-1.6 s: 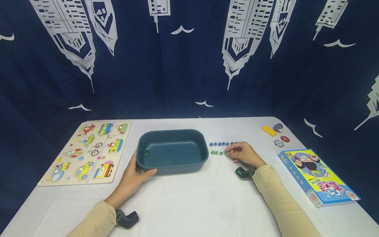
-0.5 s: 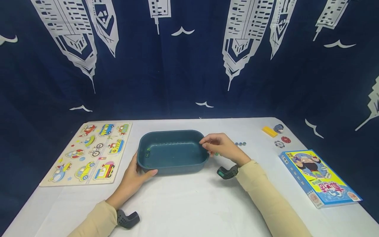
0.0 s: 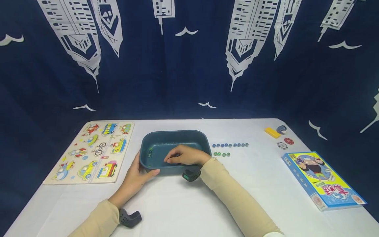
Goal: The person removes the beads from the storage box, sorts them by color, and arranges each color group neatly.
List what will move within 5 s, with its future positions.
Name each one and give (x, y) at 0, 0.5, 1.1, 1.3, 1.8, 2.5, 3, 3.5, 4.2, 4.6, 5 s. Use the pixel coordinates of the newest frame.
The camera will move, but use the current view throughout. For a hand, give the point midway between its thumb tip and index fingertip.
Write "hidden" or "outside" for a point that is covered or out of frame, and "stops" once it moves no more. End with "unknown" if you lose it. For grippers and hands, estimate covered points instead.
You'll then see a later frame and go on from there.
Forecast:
green glass bead: hidden hidden (174, 157) (184, 152) (218, 143) (233, 151) (233, 153) stops
right hand: (170, 162) (169, 168) (178, 159) (189, 153) (223, 144) (238, 152) (237, 153) (237, 152) (206, 143) (168, 159) (157, 167)

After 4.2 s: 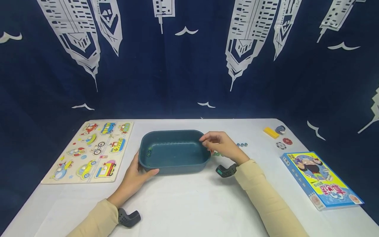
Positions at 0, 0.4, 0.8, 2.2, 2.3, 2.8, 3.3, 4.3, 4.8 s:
blue glass bead: hidden hidden hidden (203, 136) (212, 133) (250, 137) (250, 144) stops
right hand: (206, 143) (167, 158) (156, 167) (207, 138) (216, 134) (254, 134) (255, 144) (215, 136) (176, 159)

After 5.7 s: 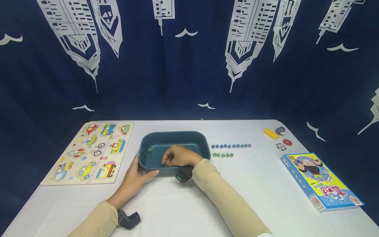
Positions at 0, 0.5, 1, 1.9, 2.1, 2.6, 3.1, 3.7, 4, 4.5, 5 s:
green glass bead: (164, 164) (189, 150) (226, 147) (236, 154) stops
blue glass bead: hidden hidden hidden hidden hidden hidden hidden hidden (177, 159) (215, 140) (253, 133)
right hand: (169, 165) (194, 150) (230, 147) (241, 154) (237, 150) (198, 151) (178, 167) (179, 167) (182, 161) (220, 141) (257, 132)

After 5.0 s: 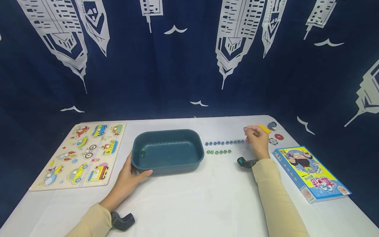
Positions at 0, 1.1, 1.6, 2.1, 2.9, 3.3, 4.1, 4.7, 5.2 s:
blue glass bead: (245, 130) (245, 141) stops
green glass bead: hidden hidden hidden hidden hidden (156, 164) (211, 138) (234, 147) (234, 150)
right hand: (249, 129) (254, 132) (216, 129) (171, 158) (160, 170) (161, 164) (216, 140) (238, 148) (238, 150)

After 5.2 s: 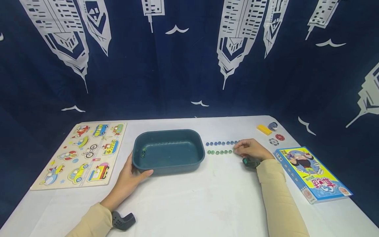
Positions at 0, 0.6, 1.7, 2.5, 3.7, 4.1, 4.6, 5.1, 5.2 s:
green glass bead: (143, 155) (143, 155) hidden (151, 155) (221, 139) (236, 144) (238, 150) stops
right hand: (239, 150) (207, 139) (149, 153) (158, 156) (226, 140) (240, 146) (243, 150) (242, 138) (238, 134)

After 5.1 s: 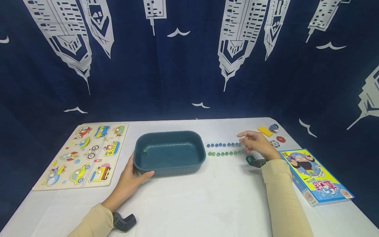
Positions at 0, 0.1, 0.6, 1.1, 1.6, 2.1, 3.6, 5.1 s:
green glass bead: (145, 153) (145, 153) (145, 153) (145, 153) (145, 153) (147, 152) (234, 136) hidden
right hand: (243, 140) (239, 136) (201, 129) (166, 140) (150, 149) (153, 152) (238, 138) (228, 136)

